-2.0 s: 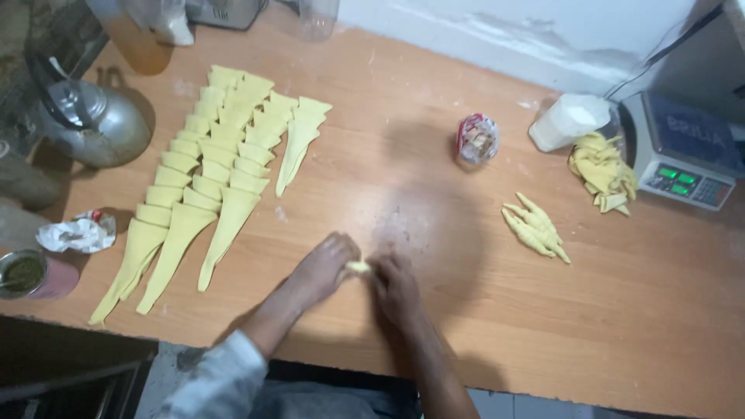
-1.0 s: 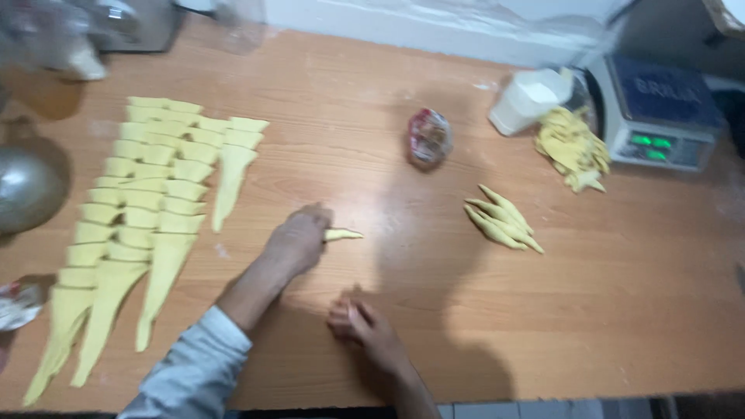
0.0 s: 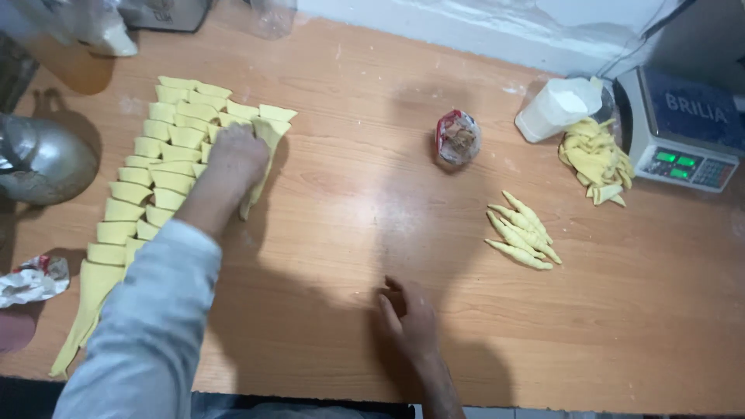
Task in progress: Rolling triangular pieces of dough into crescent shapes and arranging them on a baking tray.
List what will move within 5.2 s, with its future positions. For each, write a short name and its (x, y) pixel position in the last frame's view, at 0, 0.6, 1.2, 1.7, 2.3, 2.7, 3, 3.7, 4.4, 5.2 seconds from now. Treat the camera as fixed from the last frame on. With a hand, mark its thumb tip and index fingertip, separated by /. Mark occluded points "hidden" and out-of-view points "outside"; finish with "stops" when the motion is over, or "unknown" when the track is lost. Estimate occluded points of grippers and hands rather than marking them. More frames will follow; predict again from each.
triangular dough piece: (265, 145) (352, 291) (365, 326) (376, 289) (350, 298) (357, 278) (353, 283) (341, 298) stops
left hand: (262, 156)/(255, 151) (342, 309)/(343, 294) (316, 330)/(318, 321) (333, 311)/(338, 297) (311, 326)/(315, 317) (350, 314)/(341, 269) (340, 326)/(339, 309) (338, 319)/(331, 273) (332, 312)/(321, 265) (334, 324)/(333, 279)
right hand: (383, 298)/(391, 278) (366, 293)/(360, 289) (409, 337)/(401, 340) (408, 311)/(412, 295) (376, 337)/(376, 327) (350, 311)/(372, 272) (360, 329)/(360, 316) (339, 315)/(350, 285) (330, 308)/(353, 269) (330, 322)/(352, 282)

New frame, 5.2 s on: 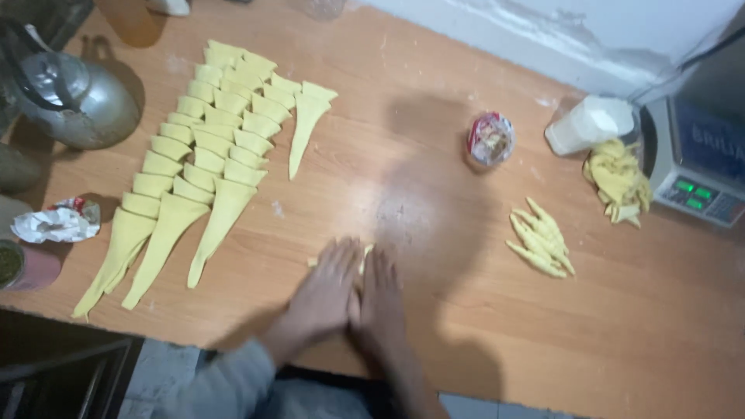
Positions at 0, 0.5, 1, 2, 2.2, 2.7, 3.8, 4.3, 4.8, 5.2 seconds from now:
triangular dough piece: (361, 263) (356, 288) (363, 267) (364, 248) (387, 247) (490, 272) (534, 294) stops
triangular dough piece: (306, 121) (306, 121) (306, 121) (306, 121) (306, 121) (306, 121) (347, 157) (386, 278) (384, 337) (376, 259)
left hand: (354, 288)/(356, 247) (346, 292)/(352, 278) (360, 283)/(364, 240) (405, 242)/(400, 212) (407, 234)/(401, 220) (378, 200)/(367, 195) (346, 163)/(340, 145) (378, 261)/(386, 264) (352, 296)/(352, 293) (343, 271)/(345, 261)
right hand: (351, 287)/(373, 252) (368, 294)/(366, 279) (358, 283)/(382, 252) (411, 266)/(421, 273) (380, 329)/(379, 329) (480, 269)/(489, 258) (384, 258)/(386, 246) (402, 269)/(388, 264) (428, 319)/(426, 309) (399, 283)/(399, 273)

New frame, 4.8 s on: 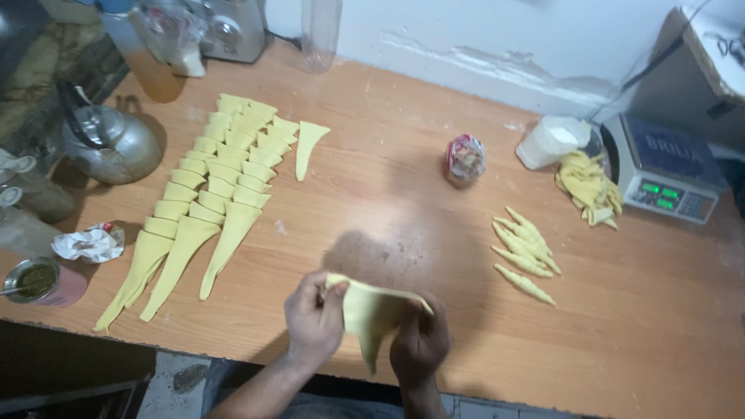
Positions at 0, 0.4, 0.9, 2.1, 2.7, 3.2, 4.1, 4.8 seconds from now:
triangular dough piece: (372, 314) (366, 257) (364, 284) (366, 267) (362, 294) (365, 289) (362, 295) (356, 302)
left hand: (344, 283)/(344, 281) (337, 271)/(339, 263) (333, 310)/(340, 285) (360, 292)/(355, 249) (357, 336)/(359, 299) (359, 308)/(362, 290) (356, 309)/(361, 291) (356, 309)/(359, 280)
right hand: (414, 302)/(412, 295) (390, 281)/(389, 273) (377, 320)/(383, 299) (358, 281)/(382, 248) (356, 342)/(368, 308) (371, 308)/(371, 296) (371, 310)/(369, 297) (361, 317)/(376, 284)

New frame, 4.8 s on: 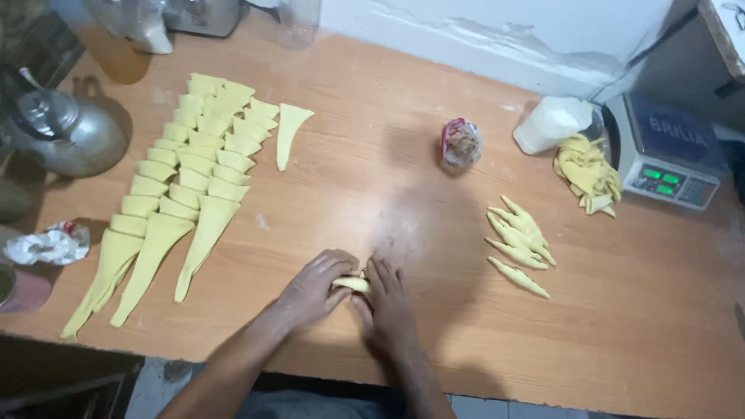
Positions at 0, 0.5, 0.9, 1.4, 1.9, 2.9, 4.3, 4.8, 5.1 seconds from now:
triangular dough piece: (352, 283) (350, 296) (372, 249) (434, 244) (569, 231) (569, 271) stops
triangular dough piece: (290, 129) (290, 129) (290, 129) (290, 129) (297, 117) (370, 250) (350, 275) (349, 262) (344, 260)
left hand: (352, 289)/(354, 260) (348, 317)/(364, 293) (402, 251)/(397, 216) (408, 240)/(404, 237) (295, 113)/(298, 84) (346, 241)/(354, 238) (321, 301)/(324, 283) (346, 288)/(343, 256) (325, 308)/(335, 287)
right hand: (357, 297)/(372, 264) (370, 293)/(378, 285) (413, 250)/(426, 257) (438, 249)/(415, 251) (548, 236)/(571, 234) (387, 249)/(371, 250) (364, 316)/(368, 296) (353, 290)/(357, 267) (356, 308)/(351, 291)

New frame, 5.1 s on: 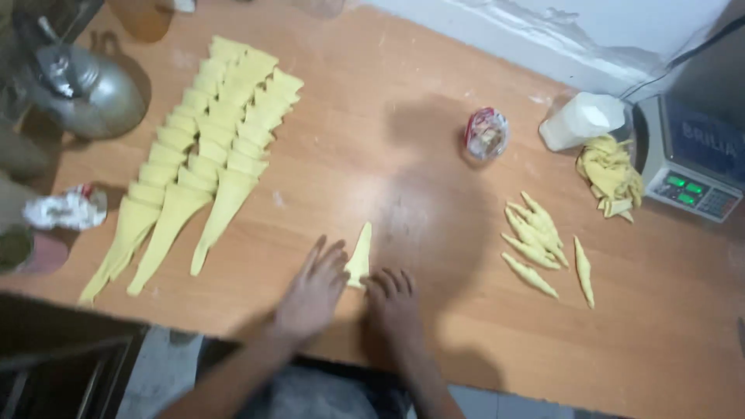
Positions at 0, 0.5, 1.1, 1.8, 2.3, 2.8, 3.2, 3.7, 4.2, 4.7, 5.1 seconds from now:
triangular dough piece: (360, 262) (361, 271) (361, 265) (369, 289) (367, 277) (361, 291) (360, 282) (358, 296) (356, 321) (368, 249) (367, 300)
left hand: (338, 308)/(348, 288) (357, 285)/(359, 243) (354, 284)/(355, 242) (355, 308)/(362, 276) (364, 285)/(370, 255) (361, 325)/(364, 281) (360, 291)/(364, 263) (357, 315)/(363, 274) (350, 312)/(359, 299) (372, 228)/(364, 196) (364, 306)/(368, 271)
right hand: (368, 310)/(364, 292) (359, 285)/(375, 255) (352, 286)/(370, 252) (370, 314)/(371, 287) (368, 287)/(379, 263) (355, 326)/(373, 289) (365, 295)/(377, 268) (359, 314)/(370, 279) (375, 319)/(372, 302) (376, 229)/(399, 209) (367, 314)/(381, 281)

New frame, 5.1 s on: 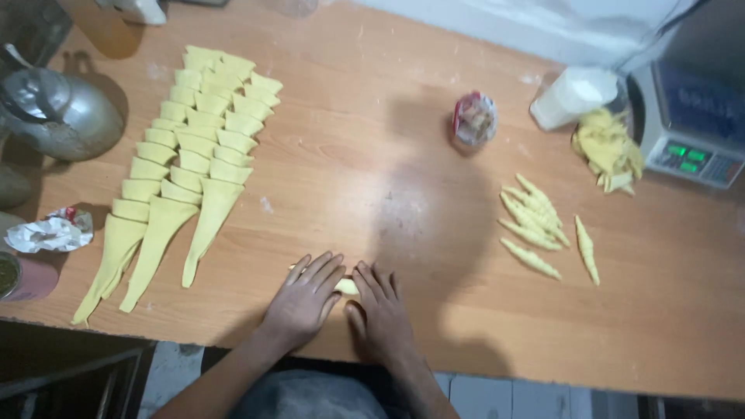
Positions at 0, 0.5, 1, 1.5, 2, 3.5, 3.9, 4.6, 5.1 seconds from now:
rolled dough crescent: (530, 236) (530, 236) (530, 236) (530, 236) (520, 219) (523, 172) stops
triangular dough piece: (346, 286) (470, 264) (508, 259) (510, 257) (502, 246) (526, 195) stops
triangular dough piece: (213, 216) (213, 216) (213, 216) (213, 216) (213, 216) (213, 216) (213, 216) (194, 201) (328, 263)
bunch of rolled dough crescents: (536, 209) (536, 209) (536, 209) (546, 210) (550, 204) (517, 152) stops
left hand: (342, 293)/(343, 258) (253, 253)/(244, 224) (253, 225)/(243, 203) (531, 216)/(540, 186) (538, 217)/(530, 209) (423, 222)/(431, 212) (234, 297)/(233, 287) (180, 218)/(179, 214) (307, 259)/(317, 251)
right hand: (346, 300)/(357, 265) (474, 276)/(477, 258) (515, 269)/(527, 247) (527, 261)/(537, 233) (523, 247)/(533, 225) (502, 176)/(502, 166) (427, 147)/(435, 137) (277, 274)/(278, 252) (338, 264)/(321, 260)

